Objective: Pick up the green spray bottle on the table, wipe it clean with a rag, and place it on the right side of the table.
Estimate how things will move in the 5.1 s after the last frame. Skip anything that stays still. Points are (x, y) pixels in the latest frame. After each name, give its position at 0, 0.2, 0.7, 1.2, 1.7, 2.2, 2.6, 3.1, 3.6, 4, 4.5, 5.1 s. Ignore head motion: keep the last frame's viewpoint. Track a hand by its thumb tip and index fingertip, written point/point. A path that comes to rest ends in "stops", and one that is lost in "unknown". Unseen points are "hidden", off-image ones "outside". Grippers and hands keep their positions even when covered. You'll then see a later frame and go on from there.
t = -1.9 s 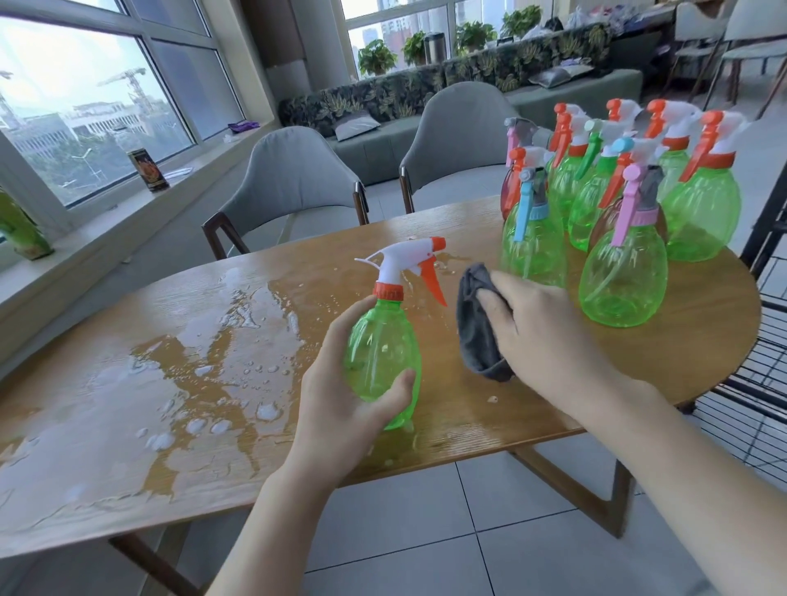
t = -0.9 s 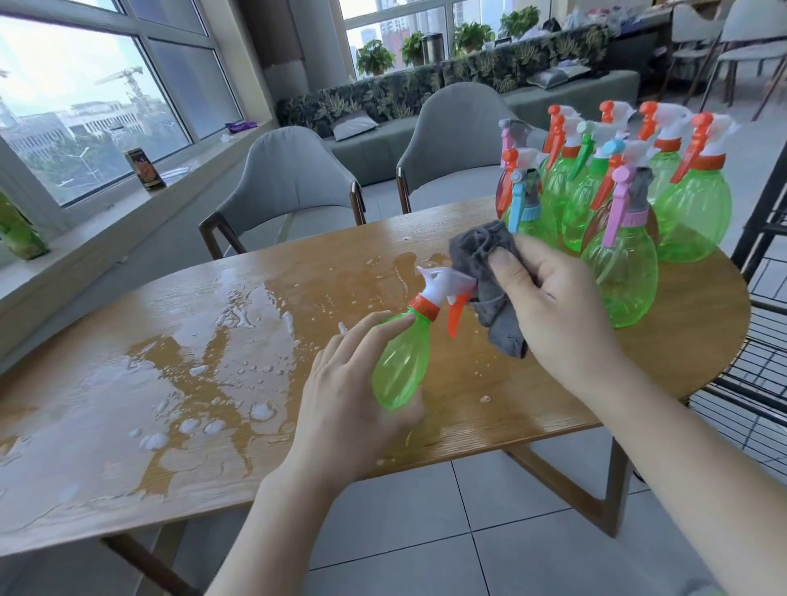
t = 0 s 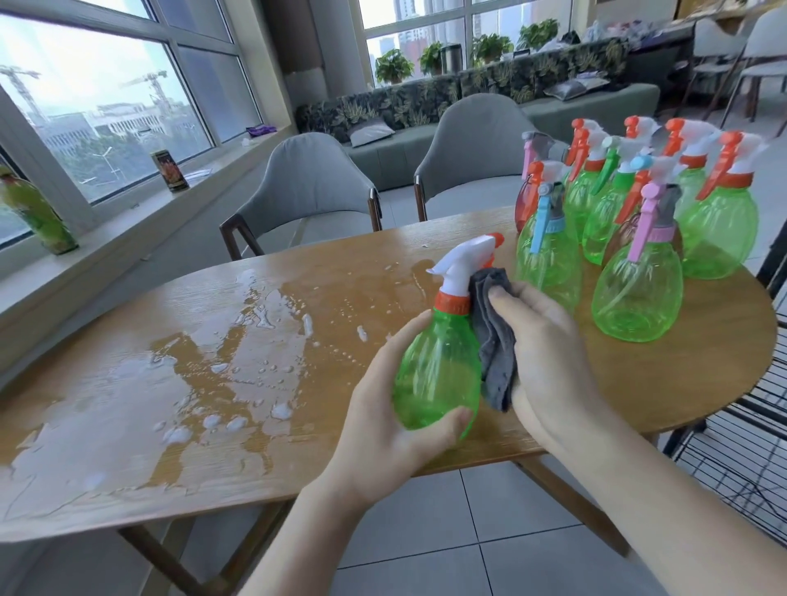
dark gray rag: (493, 335) (502, 349) (528, 331) (520, 335) (492, 334) (486, 306) (520, 309) (482, 261) (433, 304) (491, 311) (525, 339) (598, 375)
green spray bottle with orange trigger: (440, 359) (456, 361) (472, 356) (471, 362) (459, 344) (464, 349) (450, 351) (457, 355) (451, 370) (450, 355) (460, 345) (526, 336)
left hand: (461, 407)/(427, 317) (476, 408)/(448, 317) (508, 415)/(468, 316) (508, 418)/(461, 314) (489, 399)/(451, 302) (503, 405)/(436, 304) (485, 407)/(433, 313) (481, 414)/(445, 320) (495, 416)/(453, 332) (483, 415)/(440, 325) (493, 403)/(445, 316) (579, 379)/(496, 294)
right hand: (486, 290)/(470, 289) (473, 304)/(465, 309) (482, 288)/(489, 314) (473, 292)/(474, 305) (494, 291)/(465, 305) (474, 304)/(477, 275) (513, 284)/(517, 255) (488, 256)/(487, 243) (440, 302)/(437, 291) (483, 287)/(481, 273) (528, 289)/(528, 280) (609, 345)/(610, 314)

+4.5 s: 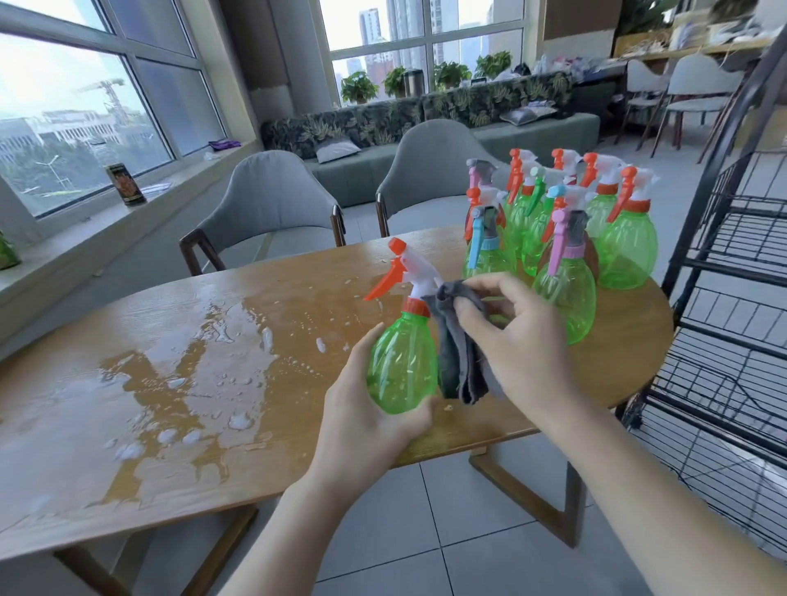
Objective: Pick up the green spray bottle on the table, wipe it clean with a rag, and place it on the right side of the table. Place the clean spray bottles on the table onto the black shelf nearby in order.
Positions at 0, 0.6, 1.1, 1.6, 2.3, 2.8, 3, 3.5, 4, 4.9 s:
dark gray rag: (459, 344) (525, 373) (543, 383) stops
green spray bottle with orange trigger: (405, 351) (453, 338) (555, 344) (744, 382) (769, 341) outside outside outside stops
green spray bottle with pink trigger: (567, 290) (567, 290) (567, 290) (567, 290) (565, 304) outside outside outside (782, 202) (785, 194)
left hand: (434, 403)/(391, 326) (499, 376)/(432, 305) (609, 411)/(520, 298) (689, 339)/(562, 259) (579, 212)/(600, 206) outside outside outside outside outside
right hand: (460, 300)/(459, 292) (534, 348)/(536, 320) (677, 112)/(645, 149) outside outside outside outside outside outside outside

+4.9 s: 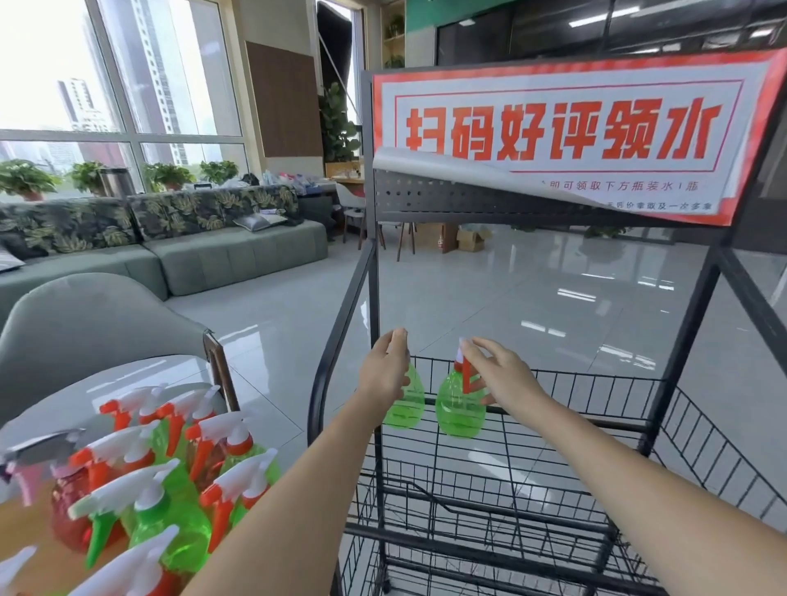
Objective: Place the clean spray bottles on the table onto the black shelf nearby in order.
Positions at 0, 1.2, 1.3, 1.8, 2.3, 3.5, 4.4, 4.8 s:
green spray bottle with blue trigger: outside outside outside outside outside (541, 411) (541, 412) (531, 403)
red spray bottle with blue nozzle tip: outside outside outside outside (385, 564) (578, 414) stops
left hand: (402, 330)/(411, 342) outside outside outside outside/(251, 586) (540, 346)/(534, 334) (553, 350)/(532, 339) (555, 363)/(499, 351)
right hand: (463, 340)/(467, 336) outside outside outside/(63, 566) (431, 517)/(404, 456) (602, 357)/(595, 337) (603, 358)/(592, 341) (624, 360)/(625, 355)

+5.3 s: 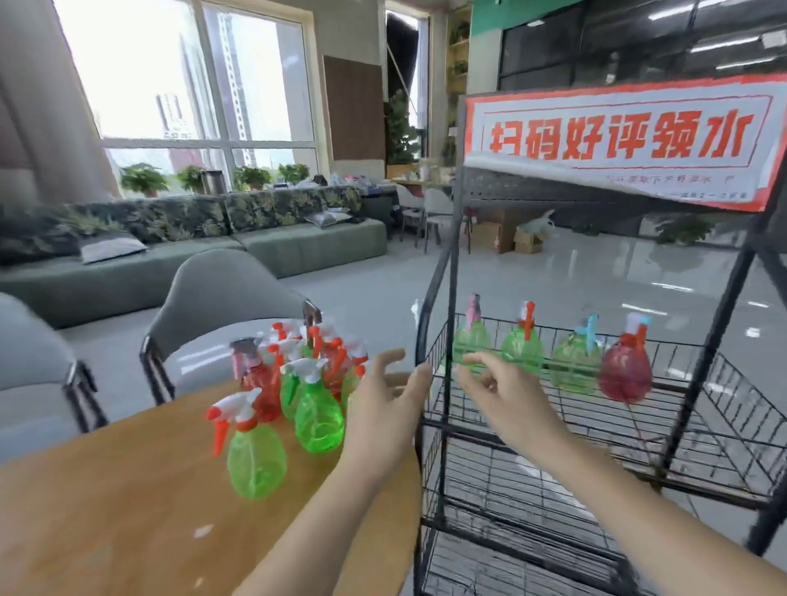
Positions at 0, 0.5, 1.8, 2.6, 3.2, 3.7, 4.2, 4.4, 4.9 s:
green spray bottle with orange trigger: (255, 455) (255, 455) (473, 350) (461, 393) (456, 383) stops
green spray bottle with orange trigger: (355, 381) (355, 381) (537, 371) (518, 403) (517, 391) stops
green spray bottle with green trigger: (317, 414) (317, 414) (317, 414) (317, 414) (317, 414) (317, 414) (310, 431) (319, 457) (575, 424)
green spray bottle with orange trigger: (357, 379) (357, 379) (357, 379) (357, 379) (357, 379) (357, 379) (354, 404) (379, 426) (671, 415)
left hand: (429, 360)/(410, 348) (226, 405)/(215, 387) (471, 299)/(484, 291) (465, 328)/(461, 337) (396, 357)/(375, 336) (299, 360)/(295, 350) (301, 372)/(309, 361) (321, 387)/(328, 376) (591, 309)/(596, 320)
right hand: (456, 365)/(459, 356) (339, 365)/(364, 351) (553, 304)/(546, 301) (517, 335)/(522, 329) (435, 348)/(447, 335) (327, 333)/(354, 323) (346, 348)/(349, 342) (383, 351)/(379, 351) (749, 297)/(710, 296)

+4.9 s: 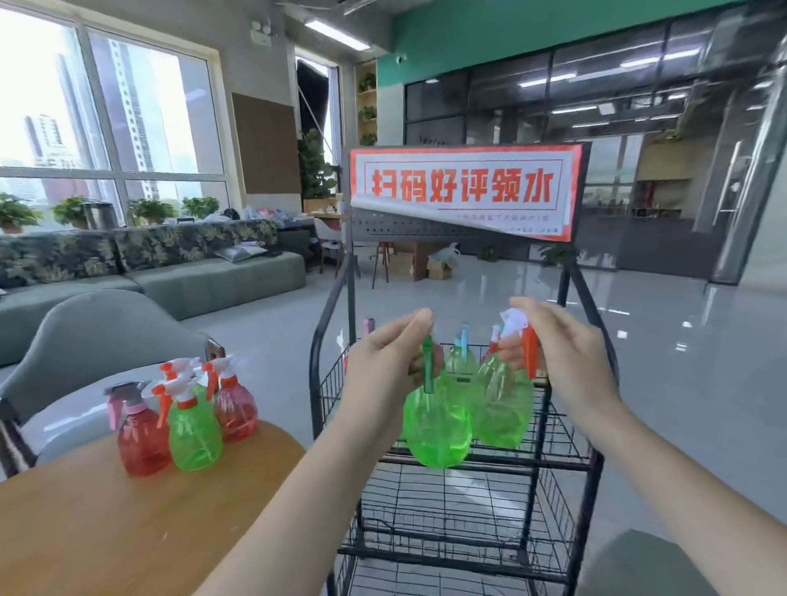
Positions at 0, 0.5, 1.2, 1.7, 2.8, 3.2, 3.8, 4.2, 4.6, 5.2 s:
green spray bottle with green trigger: (437, 418) (470, 378) (460, 417) stops
green spray bottle with orange trigger: (502, 399) (516, 376) (504, 419) stops
green spray bottle with orange trigger: (193, 430) (193, 430) (193, 430) (193, 430) (197, 438) (233, 500) (376, 500) (363, 484) (364, 507) (370, 513)
red spray bottle with orange trigger: (234, 407) (234, 407) (234, 407) (234, 407) (234, 414) (271, 450) (438, 521) (413, 509) (400, 510) (401, 518)
left hand: (427, 321)/(437, 330) (474, 329)/(474, 321) (467, 356)/(464, 352) (430, 371)/(409, 349) (165, 379)/(178, 376) (223, 418)/(231, 410) (376, 479)/(380, 464) (378, 500)/(379, 482) (354, 478)/(354, 466) (360, 475)/(359, 468)
right hand: (525, 305)/(507, 306) (527, 320)/(518, 315) (507, 356)/(504, 352) (483, 350)/(490, 347) (201, 363)/(211, 359) (276, 412)/(274, 400) (444, 487)/(437, 473) (418, 492)/(413, 479) (400, 470)/(399, 464) (393, 478)/(400, 464)

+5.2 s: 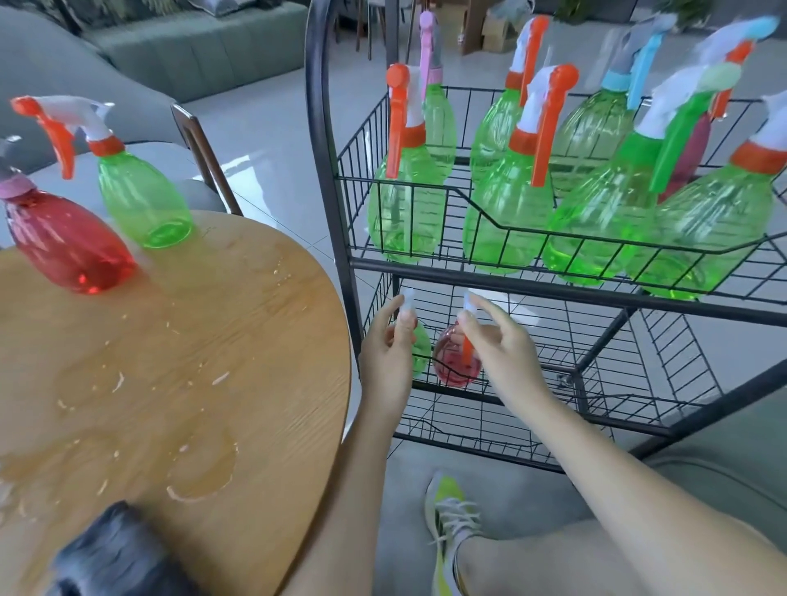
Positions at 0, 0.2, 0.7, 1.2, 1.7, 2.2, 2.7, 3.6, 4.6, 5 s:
red spray bottle with pink trigger: (65, 238) (65, 238) (65, 238) (65, 238) (65, 238) (54, 264) (289, 392) (540, 355) (533, 363) (553, 388)
green spray bottle with orange trigger: (140, 194) (140, 194) (140, 194) (140, 194) (140, 194) (117, 212) (426, 384) (594, 368) (590, 373) (650, 375)
left hand: (406, 306)/(404, 294) (410, 306)/(396, 291) (409, 326)/(381, 318) (208, 214)/(214, 206) outside outside (197, 272)/(228, 239) (555, 346)/(549, 325) (551, 342)/(520, 303) (515, 405)/(471, 347)
right hand: (458, 313)/(465, 293) (466, 308)/(473, 294) (487, 313)/(493, 314) (306, 203)/(315, 246) outside/(34, 86) outside/(29, 100) (561, 341)/(494, 236) (642, 365)/(624, 329) (624, 339)/(608, 338) (582, 383)/(561, 377)

